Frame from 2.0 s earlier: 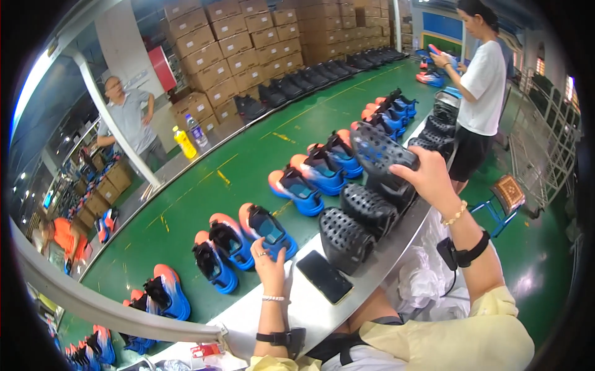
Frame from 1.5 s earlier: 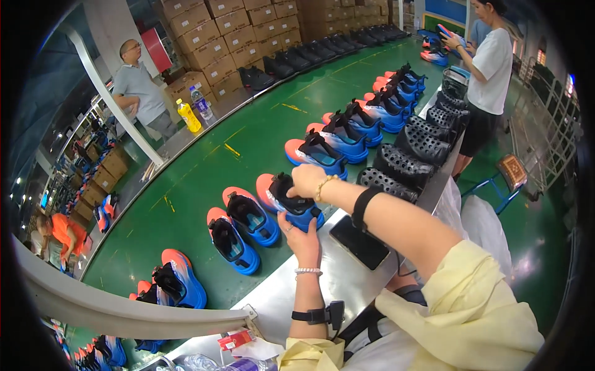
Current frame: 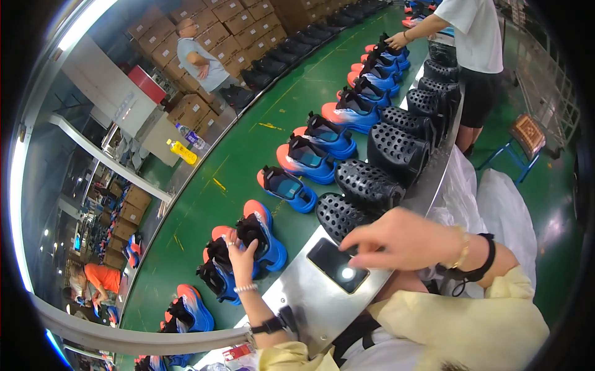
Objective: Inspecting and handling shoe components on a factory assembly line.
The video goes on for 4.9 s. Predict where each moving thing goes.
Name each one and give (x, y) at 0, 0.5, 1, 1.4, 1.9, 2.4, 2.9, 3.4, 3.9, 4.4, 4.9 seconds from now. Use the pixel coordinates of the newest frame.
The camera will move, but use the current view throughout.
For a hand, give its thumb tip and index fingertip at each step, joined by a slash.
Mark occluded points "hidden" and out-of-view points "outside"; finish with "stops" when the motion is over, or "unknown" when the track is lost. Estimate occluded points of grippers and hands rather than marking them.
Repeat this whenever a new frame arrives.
black perforated shoe insert: (409, 123) (409, 123) (403, 117) (408, 114) (264, 169) (251, 219) hidden hidden hidden hidden hidden
blue and coral sneaker: (262, 237) (263, 239) (260, 242) (261, 242) (256, 244) (241, 256) (241, 256) (241, 256) (241, 256) (248, 261) (244, 267)
blue and coral sneaker: (286, 188) (286, 188) (286, 188) (286, 188) (286, 188) (276, 206) (273, 211) (275, 212) (274, 217) (259, 233) (259, 233)
left hand: (254, 241)/(233, 230) (257, 243)/(242, 240) (258, 250)/(244, 241) (258, 250)/(241, 238) (249, 241)/(225, 232) (298, 227)/(285, 220) (298, 234)/(285, 229) (296, 238)/(282, 234) (257, 243)/(253, 239) (251, 250)/(235, 241) (246, 243)/(230, 230)
right hand: (355, 266)/(351, 250) (441, 122)/(438, 115) (420, 131)/(425, 114) (421, 128)/(427, 106) (286, 172)/(291, 144) (269, 215)/(277, 197) (276, 219)/(279, 210) (266, 217)/(274, 213) (255, 221)/(267, 219) (351, 303)/(355, 293) (399, 291)/(396, 283)

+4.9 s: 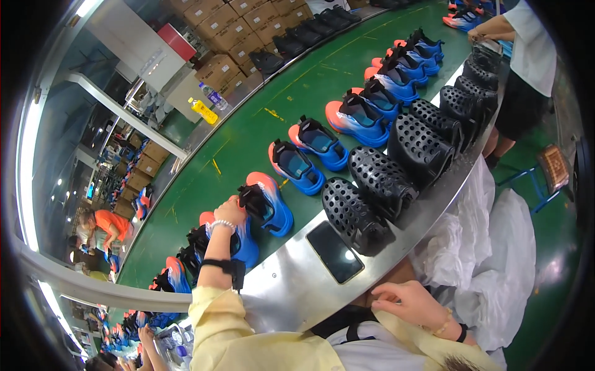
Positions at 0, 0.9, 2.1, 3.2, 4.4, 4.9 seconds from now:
black perforated shoe insert: (420, 147) (420, 147) (424, 141) (287, 191) hidden hidden
blue and coral sneaker: (242, 238) (233, 244) (221, 233) stops
blue and coral sneaker: (297, 167) (297, 167) (297, 167) (282, 199) stops
left hand: (247, 215)/(234, 199) (237, 216)/(225, 211) (255, 237)/(231, 229) (307, 215)/(279, 205) (277, 201)/(259, 180) (274, 205)/(257, 194)
right hand: (378, 304)/(379, 294) (391, 312)/(394, 301) (434, 153)/(455, 139) (281, 191)/(297, 178) (389, 157)/(387, 148) (452, 121)/(459, 106)

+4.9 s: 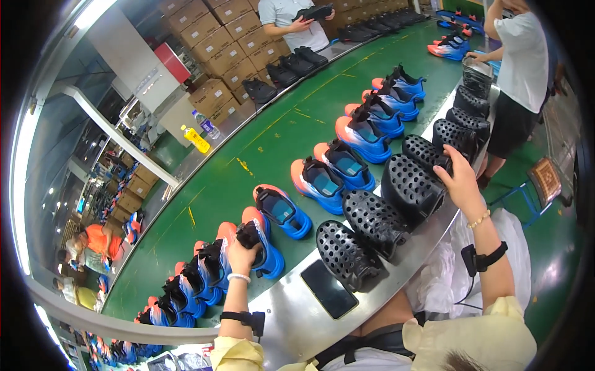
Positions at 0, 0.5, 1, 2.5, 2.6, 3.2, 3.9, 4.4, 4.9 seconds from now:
black perforated shoe insert: (424, 153) (431, 152) (341, 157) hidden hidden hidden hidden hidden hidden
black perforated shoe insert: (412, 185) (412, 185) (412, 185) (412, 185) (412, 185) (412, 185) (420, 166) (374, 152) (302, 212)
blue and coral sneaker: (262, 243) (264, 243) (251, 251) (237, 255) stops
blue and coral sneaker: (282, 211) (282, 211) (282, 211) (278, 223) (278, 222) (262, 236) (256, 231) stops
blue and coral sneaker: (318, 184) (318, 184) (318, 184) (318, 184) (318, 184) (318, 184) (305, 195) (292, 219) (283, 224)
left hand: (257, 248)/(240, 237) (257, 249)/(246, 235) (243, 241)/(225, 232) (302, 250)/(289, 241) (303, 248)/(290, 240) (282, 245)/(267, 240) (327, 212)/(316, 204) (314, 239)/(294, 228) (316, 236)/(292, 228)
right hand: (438, 167)/(447, 148) (440, 171)/(451, 150) (364, 188)/(367, 148) (278, 225)/(287, 222) (277, 222)/(287, 220) (246, 239)/(250, 232) (436, 169)/(451, 164) (391, 172)/(411, 155) (295, 213)/(310, 204)

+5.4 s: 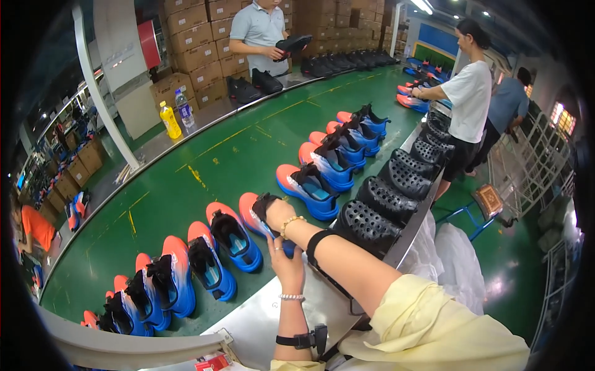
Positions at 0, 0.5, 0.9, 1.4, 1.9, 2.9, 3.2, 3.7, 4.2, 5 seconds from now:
black perforated shoe insert: (415, 162) (415, 162) (415, 162) (410, 160) (451, 134) (286, 204) hidden hidden hidden hidden
black perforated shoe insert: hidden (389, 188) (389, 188) (389, 188) (389, 188) (389, 188) (389, 188) (389, 188) (389, 188) (390, 175)
blue and coral sneaker: (265, 221) (312, 215) (297, 211) (271, 221) (253, 229) stops
blue and coral sneaker: (308, 191) (308, 191) (308, 191) (308, 191) (308, 191) (284, 211) (278, 208) (277, 207) (277, 208) (269, 212)
blue and coral sneaker: (326, 166) (326, 166) (326, 166) (326, 166) (326, 166) (326, 166) (326, 166) (326, 166) (326, 166) (307, 173)
left hand: (298, 247)/(284, 237) (264, 240)/(249, 224) (262, 226)/(250, 207) (254, 234)/(239, 217) (260, 213)/(252, 204) (304, 235)/(289, 223) (304, 234)/(290, 224) (303, 232)/(290, 225) (303, 233)/(288, 226) (330, 191)/(318, 181)
right hand: (267, 214)/(270, 215) (334, 218)/(325, 206) (427, 155)/(430, 148) (413, 176)/(420, 163) (454, 153)/(457, 142) (284, 211)/(293, 198) (283, 212)/(286, 206) (280, 208)/(283, 207) (272, 208)/(279, 202) (410, 178)/(419, 176)

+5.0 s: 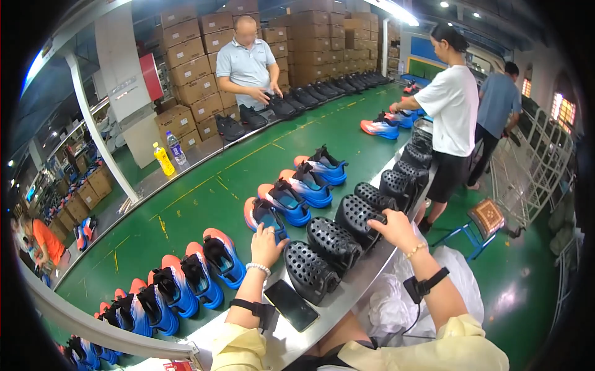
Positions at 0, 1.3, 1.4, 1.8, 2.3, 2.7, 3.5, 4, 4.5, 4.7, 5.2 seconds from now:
black perforated shoe insert: (375, 196) hidden hidden hidden hidden (382, 189) (392, 174) (398, 171) (264, 231) (261, 232) hidden
blue and coral sneaker: (265, 218) (250, 238) (250, 239) (250, 235) (247, 244) (249, 243) (239, 247) (233, 248) stops
blue and coral sneaker: (284, 203) (284, 203) (284, 203) (284, 203) (284, 203) (284, 203) (284, 203) (273, 207) (264, 238) (263, 238) (259, 234)
left hand: (284, 238)/(273, 227) (272, 264)/(253, 251) (272, 264)/(256, 251) (269, 263)/(259, 253) (238, 242)/(219, 223) (246, 246)/(234, 232) (229, 250)/(223, 243) (294, 220)/(283, 208) (279, 254)/(269, 247) stops
right hand: (370, 225)/(386, 220) (251, 240)/(261, 235) (251, 241)/(259, 238) (249, 234)/(255, 233) (349, 193)/(349, 182) (386, 196)/(393, 185) (398, 188)/(405, 174) (415, 198)/(420, 167) (274, 234)/(286, 217) (264, 236)/(274, 227) (269, 236)/(272, 231)

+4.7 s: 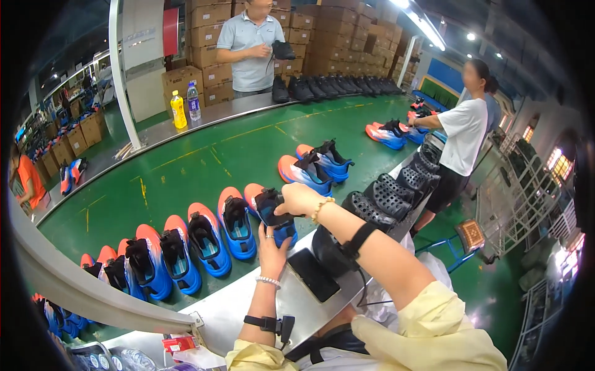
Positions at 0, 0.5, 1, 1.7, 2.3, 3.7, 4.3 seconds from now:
black perforated shoe insert: (379, 208) (379, 208) (379, 208) (379, 208) (386, 197) (282, 209) hidden
blue and coral sneaker: (271, 216) (264, 212) (267, 208) (255, 198) (244, 214) stops
blue and coral sneaker: (305, 173) (305, 173) (305, 173) (305, 173) (305, 173) (281, 214) (267, 207)
left hand: (288, 239)/(276, 226) (289, 238)/(278, 226) (288, 237)/(279, 226) (270, 239)/(256, 226) (300, 217)/(294, 197) (282, 234)/(264, 215) (288, 237)/(277, 222)
right hand: (280, 214)/(290, 206) (274, 215)/(279, 210) (266, 210)/(276, 206) (261, 235)/(266, 228) (398, 198)/(406, 201) (281, 204)/(289, 201) (270, 203)/(273, 207)

